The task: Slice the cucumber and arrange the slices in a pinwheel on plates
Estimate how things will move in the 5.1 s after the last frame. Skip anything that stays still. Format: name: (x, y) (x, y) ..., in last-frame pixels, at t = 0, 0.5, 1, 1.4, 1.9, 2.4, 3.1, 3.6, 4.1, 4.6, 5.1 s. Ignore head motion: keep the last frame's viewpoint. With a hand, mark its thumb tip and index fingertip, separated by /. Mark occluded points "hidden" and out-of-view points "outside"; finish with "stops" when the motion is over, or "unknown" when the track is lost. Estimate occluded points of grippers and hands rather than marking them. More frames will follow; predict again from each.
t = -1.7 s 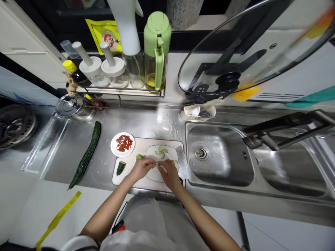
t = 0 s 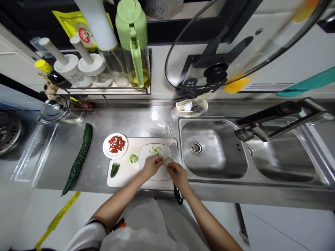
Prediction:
thin cucumber slice: hidden hidden hidden hidden hidden hidden (134, 157) (134, 158) (134, 159) (148, 169) (153, 168)
left hand: (164, 161)/(163, 163) (164, 158)/(165, 158) (164, 158)/(165, 155) (163, 158)/(164, 157) (161, 157)/(162, 157) (130, 162)/(130, 157) (131, 161)/(132, 160) (131, 161)/(132, 160) (132, 161)/(133, 160) (149, 169)/(150, 168) unknown
right hand: (169, 167)/(167, 167) (169, 164)/(167, 164) (169, 165)/(168, 165) (169, 165)/(167, 165) (170, 166)/(168, 166) (166, 177)/(165, 177) (165, 178)/(163, 179) (164, 179)/(163, 180) (163, 178)/(162, 180) (152, 169)/(150, 166) (156, 168)/(154, 169)

